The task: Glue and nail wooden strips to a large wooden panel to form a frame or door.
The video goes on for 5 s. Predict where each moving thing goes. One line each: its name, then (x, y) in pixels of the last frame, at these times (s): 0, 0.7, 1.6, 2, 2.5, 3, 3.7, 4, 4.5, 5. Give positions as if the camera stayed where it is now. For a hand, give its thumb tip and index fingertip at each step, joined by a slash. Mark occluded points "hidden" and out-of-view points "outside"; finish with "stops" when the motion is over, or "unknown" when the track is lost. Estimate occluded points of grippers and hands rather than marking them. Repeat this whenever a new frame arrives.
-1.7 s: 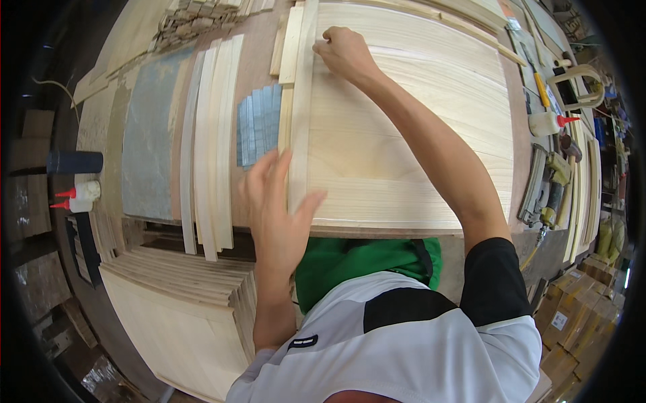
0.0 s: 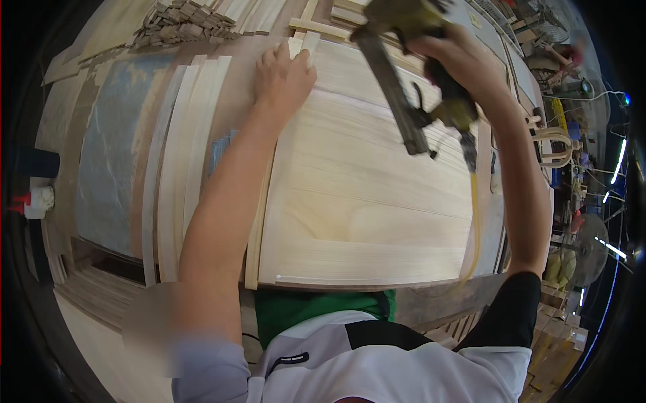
pneumatic nail gun: (416, 60) (416, 92) (461, 269) (465, 265) (460, 251) (462, 246) (465, 241) (461, 239) (464, 242) (460, 249)
thin pale wooden strip: (286, 146) (278, 150) (300, 152) (302, 145) (285, 154) (283, 126) (291, 121) (294, 120) (293, 126) (296, 156)
left hand: (305, 67)/(301, 50) (306, 66)/(300, 48) (277, 250)/(277, 226) (288, 243)/(284, 215) (263, 227)/(265, 194) (293, 136)/(291, 126) (295, 143)/(294, 136) (296, 141)/(294, 135) (300, 138)/(295, 133) (275, 230)/(278, 204)
right hand: (425, 51)/(425, 55) (420, 62)/(423, 66) (468, 247)/(469, 234) (463, 253)/(468, 242) (464, 248)/(467, 236) (460, 254)/(463, 244) (458, 254)/(462, 244) (458, 253)/(462, 245) (460, 254)/(462, 246) (463, 250)/(463, 240)

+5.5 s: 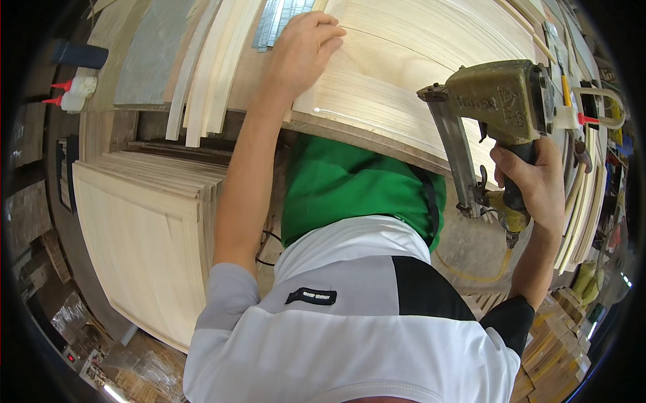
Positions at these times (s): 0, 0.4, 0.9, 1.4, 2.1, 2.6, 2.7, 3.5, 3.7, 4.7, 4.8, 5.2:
pneumatic nail gun: (493, 126) (496, 131) (497, 132) (496, 136) (490, 125) (492, 124) (490, 123) (499, 123) (555, 132) (539, 128) stops
thin pale wooden strip: (331, 15) (330, 17) (329, 17) (329, 21) (359, 30) (388, 34) (396, 34) (429, 13) (441, 5) (387, 24) (389, 26) (385, 30)
left hand: (340, 46)/(340, 33) (340, 24)/(337, 22) (340, 21)/(338, 20) (319, 50)/(322, 41) (322, 112)/(342, 87) (349, 116)/(372, 92) (356, 116)/(379, 93) (375, 129)/(386, 98) (389, 113)/(395, 77) outside stops
right hand: (495, 155)/(498, 146) (497, 158)/(502, 153) (497, 161)/(502, 155) (497, 161)/(501, 155) (496, 158)/(498, 149) (498, 164)/(501, 148) (497, 163)/(501, 148) (514, 169)/(509, 132) (555, 173)/(553, 149) (544, 155)/(543, 137) stops

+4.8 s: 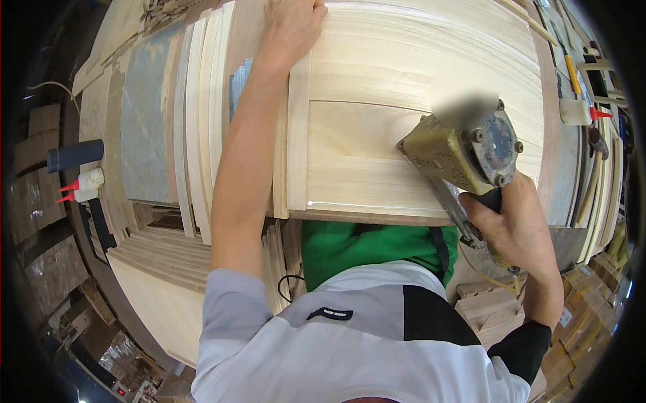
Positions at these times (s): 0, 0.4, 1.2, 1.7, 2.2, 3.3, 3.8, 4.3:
pneumatic nail gun: (462, 164) (463, 163) (487, 91) outside outside (347, 58) (360, 116) (465, 170)
thin pale wooden strip: (300, 91) (300, 95) (299, 77) stops
left hand: (322, 5)/(316, 6) (323, 9)/(318, 9) (300, 31)/outside (306, 40)/(286, 3) (308, 39)/(286, 2) (253, 10)/(250, 2) (250, 7)/(251, 5) outside
right hand: (469, 198)/(473, 173) (468, 201)/(474, 171) (493, 120)/(495, 112) outside outside (356, 83)/(375, 75) (368, 169)/(384, 137) (465, 219)/(470, 197)

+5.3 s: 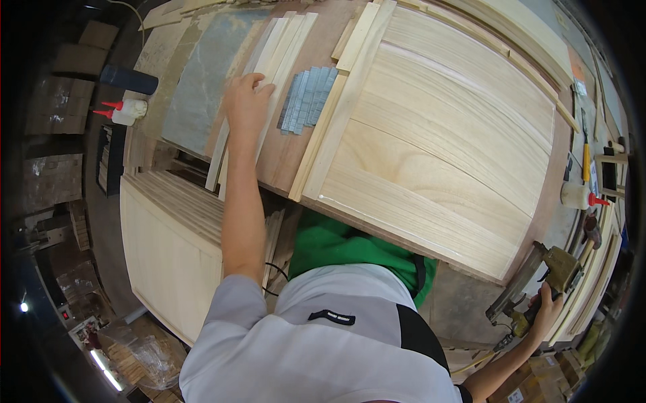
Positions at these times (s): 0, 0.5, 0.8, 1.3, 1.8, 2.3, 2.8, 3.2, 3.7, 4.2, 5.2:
thin pale wooden strip: (271, 96) (269, 86) (252, 78) (456, 82) (479, 64) (492, 71) (493, 72) (494, 101) (492, 110) (495, 104) (498, 101)
left hand: (272, 85)/(260, 77) (279, 85)/(269, 77) (263, 65)/(262, 64) (482, 88)/(491, 74) (494, 68)/(506, 65) (507, 76)/(518, 73) (507, 78)/(520, 79) (508, 92)/(522, 99) (507, 109)/(510, 109) (516, 104)/(517, 106) (516, 112)/(524, 103)

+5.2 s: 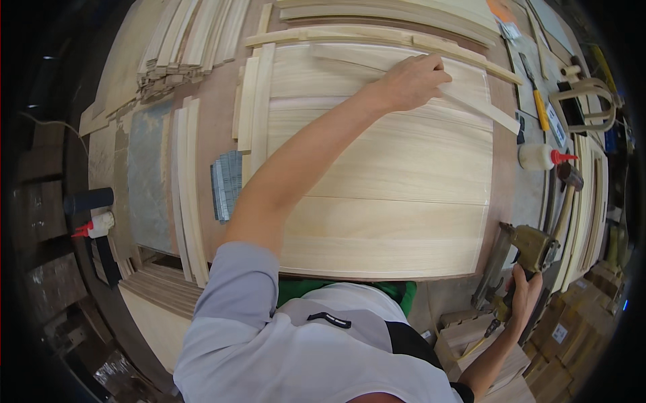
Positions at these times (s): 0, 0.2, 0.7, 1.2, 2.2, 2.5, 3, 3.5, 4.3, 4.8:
pneumatic nail gun: (521, 260) (522, 257) (522, 256) (523, 255) (518, 255) (527, 248) (517, 91) (510, 92) (511, 80) (321, 29)
thin pale wooden strip: (424, 81) (405, 54) (387, 45) (378, 41) (372, 40) (373, 42) (380, 43) (383, 42) (367, 45) (367, 45)
left hand: (438, 96)/(446, 82) (423, 68)/(429, 56) (408, 57)/(412, 45) (399, 48)/(405, 37) (383, 48)/(385, 38) (384, 44)/(383, 28) (383, 47)/(382, 29) (386, 41)/(384, 22) (289, 47)/(272, 25) (293, 47)/(271, 22)
right hand: (519, 263)/(520, 265) (519, 261)/(521, 263) (520, 260)/(521, 262) (519, 262)/(520, 264) (514, 263)/(514, 265) (525, 254)/(524, 258) (517, 79)/(516, 90) (509, 72)/(509, 83) (507, 74)/(511, 85) (311, 13)/(324, 17)

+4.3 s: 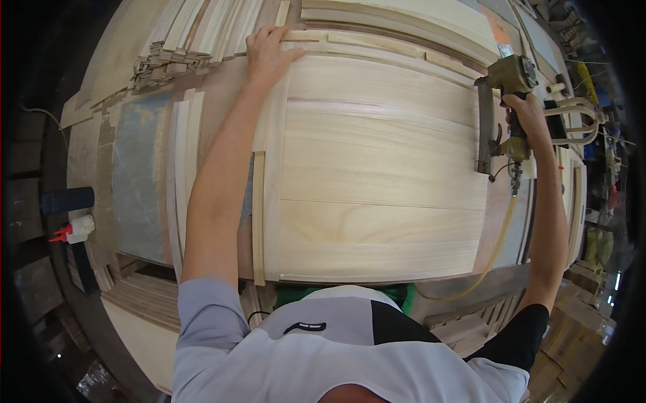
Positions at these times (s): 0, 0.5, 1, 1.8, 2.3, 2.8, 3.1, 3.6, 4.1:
pneumatic nail gun: (507, 101) (351, 39) (390, 50) (456, 102) (450, 77) (490, 100) (535, 190) (530, 245) (527, 243)
thin pale wooden strip: (192, 151) (192, 151) (192, 151) (192, 151) (192, 151) (187, 190) (182, 189) (406, 231) (399, 243)
left hand: (299, 52)/(284, 27) (303, 52)/(284, 24) (303, 49)/(283, 20) (297, 44)/(286, 26) (158, 118)/(152, 112) (189, 161)/(175, 159) (175, 142)/(174, 141) (436, 252)/(433, 248) (429, 266)/(427, 265)
right hand: (504, 96)/(505, 105) (346, 21)/(353, 27) (379, 37)/(388, 43) (454, 63)/(459, 71) (441, 49)/(451, 57) (493, 88)/(493, 96) (555, 191)/(551, 198) (532, 245)/(530, 251) (530, 241)/(529, 243)

